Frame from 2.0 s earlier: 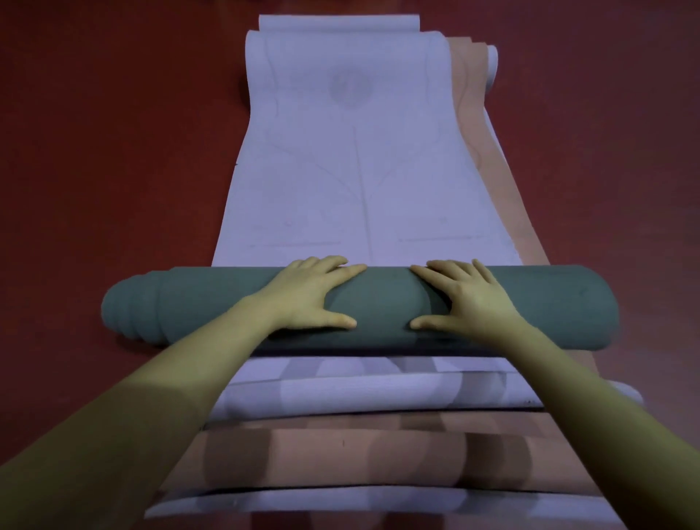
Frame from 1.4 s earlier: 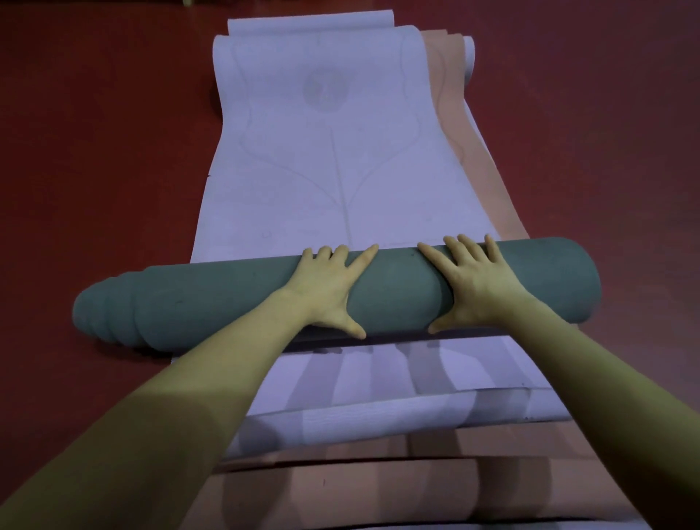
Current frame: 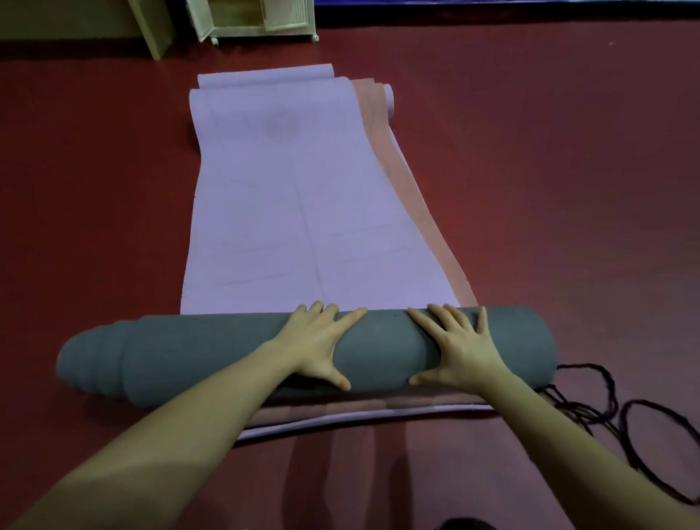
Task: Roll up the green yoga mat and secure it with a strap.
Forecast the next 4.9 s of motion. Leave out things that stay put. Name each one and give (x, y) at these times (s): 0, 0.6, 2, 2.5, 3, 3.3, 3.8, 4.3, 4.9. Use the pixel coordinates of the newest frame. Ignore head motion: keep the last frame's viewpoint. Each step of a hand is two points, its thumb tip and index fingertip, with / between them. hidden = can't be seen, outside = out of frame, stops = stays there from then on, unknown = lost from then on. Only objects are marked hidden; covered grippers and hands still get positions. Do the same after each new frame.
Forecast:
green yoga mat: (317, 354) (301, 368) (316, 336) (264, 258) outside outside hidden outside outside
black elastic loop strap: (580, 391) (580, 391) (546, 298) (486, 209) hidden hidden hidden hidden hidden
left hand: (350, 386)/(363, 304) (461, 369)/(431, 310) (470, 331)/(461, 261) (396, 207)/(335, 66) unknown
right hand: (411, 384)/(411, 309) (496, 349)/(495, 329) (525, 311)/(527, 298) (479, 138)/(458, 169) unknown

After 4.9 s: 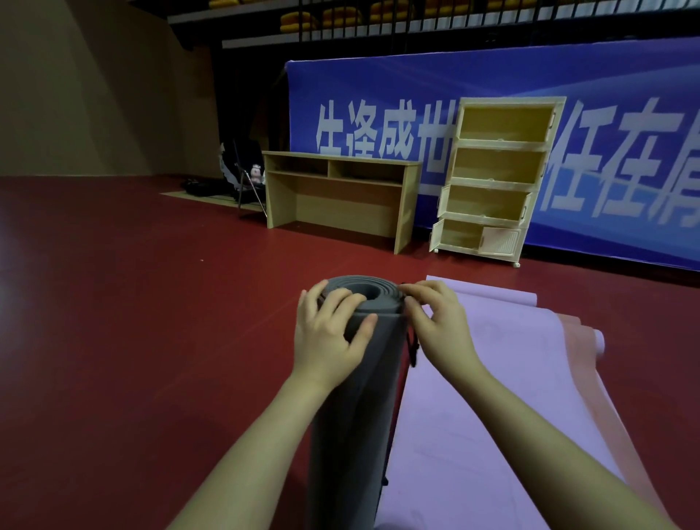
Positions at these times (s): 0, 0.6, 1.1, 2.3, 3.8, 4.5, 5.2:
green yoga mat: (355, 415) (352, 434) (349, 432) (357, 424) (357, 424) (357, 424) (379, 411)
black elastic loop strap: (412, 333) (402, 338) (379, 351) (369, 332) (346, 446) (353, 464) (374, 423)
left hand: (368, 313)/(358, 300) (397, 347)/(350, 298) (354, 323)/(348, 307) (296, 278)/(310, 289) (287, 408)/(292, 415) (288, 412)/(312, 417) (394, 443)/(338, 380)
right hand: (410, 294)/(396, 290) (391, 288)/(369, 283) (396, 307)/(386, 287) (424, 289)/(421, 295) (410, 435)/(412, 437) (400, 436)/(389, 441) (398, 413)/(406, 383)

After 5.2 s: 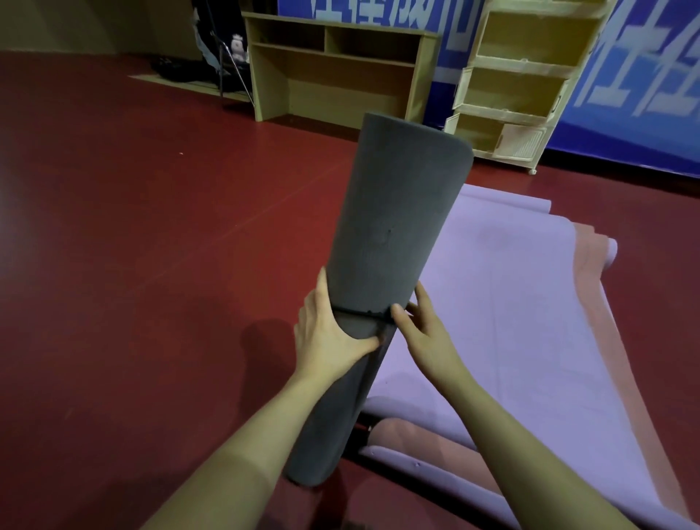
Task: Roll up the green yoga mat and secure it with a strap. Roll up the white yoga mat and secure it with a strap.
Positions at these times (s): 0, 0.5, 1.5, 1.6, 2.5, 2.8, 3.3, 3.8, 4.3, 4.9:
green yoga mat: (370, 301) (265, 332) (207, 402) (209, 404) (233, 360) stops
black elastic loop strap: (363, 314) (284, 314) (261, 341) (263, 341) (270, 356) stops
lavender-white yoga mat: (498, 311) (498, 311) (498, 311) (498, 311) (498, 311) (498, 311) (519, 319) (508, 336) (504, 368) (492, 381)
left hand: (385, 335)/(321, 265) (304, 348)/(261, 266) (268, 358)/(244, 320) (265, 355)/(243, 322) (481, 328)/(468, 303) (518, 378)/(513, 352) (494, 433)/(487, 415) (474, 434)/(485, 424) (454, 447)/(457, 420) (437, 439)/(436, 419)
right hand: (391, 303)/(404, 272) (310, 303)/(322, 258) (273, 337)/(272, 320) (277, 338)/(277, 321) (535, 357)/(529, 333) (580, 404)/(568, 385) (520, 441)/(506, 429) (515, 446)/(520, 432) (538, 480)/(545, 455) (516, 473)/(520, 455)

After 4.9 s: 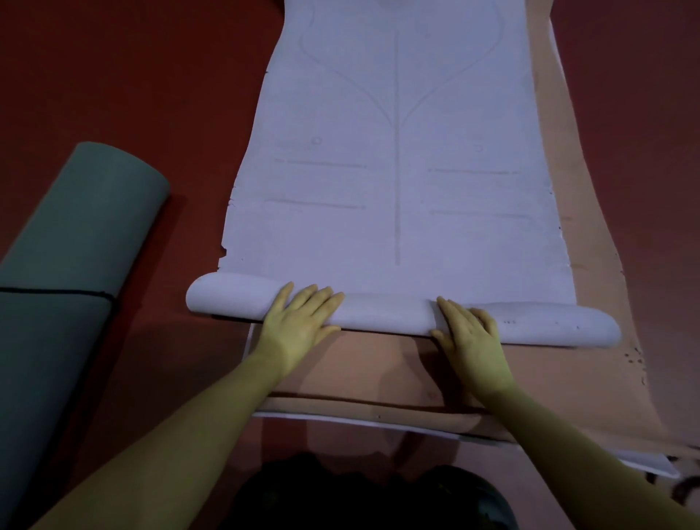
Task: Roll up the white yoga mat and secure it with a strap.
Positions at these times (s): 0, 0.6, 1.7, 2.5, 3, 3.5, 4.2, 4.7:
lavender-white yoga mat: (398, 219) (398, 245) (399, 266) (400, 279) (398, 280) (399, 272) (402, 246) (400, 225)
left hand: (336, 317)/(335, 291) (325, 333)/(322, 318) (341, 316)/(345, 293) (352, 301)/(346, 272) (351, 297)/(340, 279) (367, 285)/(353, 264) (388, 262)/(384, 233) (384, 242)/(377, 228)
right hand: (436, 324)/(442, 299) (457, 341)/(457, 322) (449, 330)/(450, 303) (449, 306)/(456, 288) (447, 303)/(452, 279) (445, 268)/(449, 259) (428, 248)/(435, 235) (415, 249)/(423, 226)

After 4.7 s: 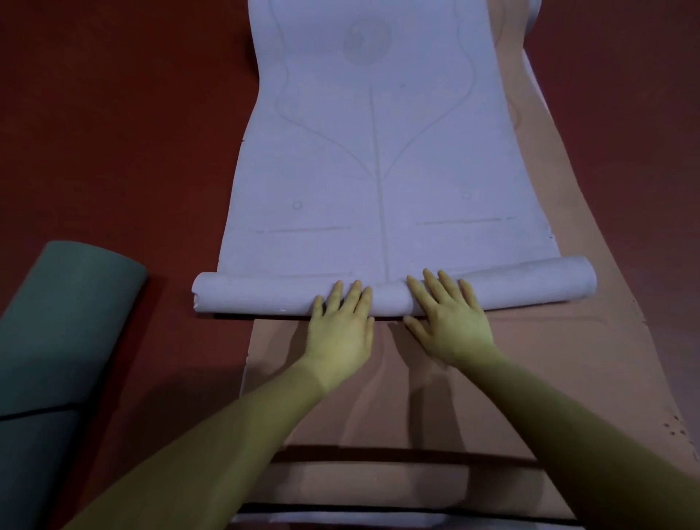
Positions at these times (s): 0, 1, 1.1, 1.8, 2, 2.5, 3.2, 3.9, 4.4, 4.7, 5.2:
lavender-white yoga mat: (388, 293) (385, 260) (384, 261) (392, 334) (392, 380) (394, 377) (391, 328) (385, 281) (384, 261) (388, 284) (397, 363)
left hand: (372, 318)/(364, 298) (356, 281)/(362, 237) (351, 292)/(360, 246) (357, 362)/(367, 313) (358, 404)/(366, 355) (364, 395)/(364, 341) (368, 325)/(354, 294) (381, 293)/(371, 245) (380, 285)/(378, 229) (374, 323)/(376, 270) (386, 423)/(384, 354)
right hand: (408, 319)/(415, 288) (416, 294)/(410, 251) (421, 297)/(414, 255) (431, 353)/(429, 319) (434, 402)/(430, 362) (432, 397)/(433, 355) (431, 363)/(429, 326) (429, 307)/(425, 272) (416, 288)/(414, 235) (429, 313)/(426, 269) (440, 410)/(437, 355)

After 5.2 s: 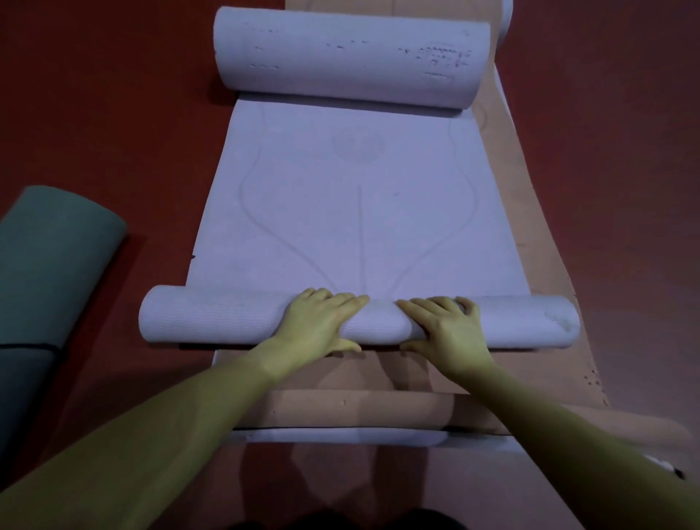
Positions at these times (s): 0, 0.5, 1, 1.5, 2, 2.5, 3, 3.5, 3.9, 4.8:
lavender-white yoga mat: (366, 317) (364, 314) (365, 276) (364, 243) (363, 215) (363, 221) (375, 289) (378, 312) (381, 286) (376, 227)
left hand: (354, 369)/(356, 310) (361, 330)/(357, 274) (342, 267)/(334, 238) (356, 259)/(350, 217) (341, 240)/(337, 182) (341, 244)/(341, 194) (356, 319)/(353, 262) (359, 326)/(354, 267) (350, 304)/(339, 276) (350, 249)/(349, 197)
right hand: (402, 357)/(402, 311) (392, 327)/(396, 296) (386, 315)/(389, 282) (389, 282)/(393, 255) (376, 239)/(386, 190) (390, 261)/(394, 211) (408, 330)/(413, 273) (403, 330)/(414, 290) (405, 279)/(412, 262) (392, 267)/(400, 215)

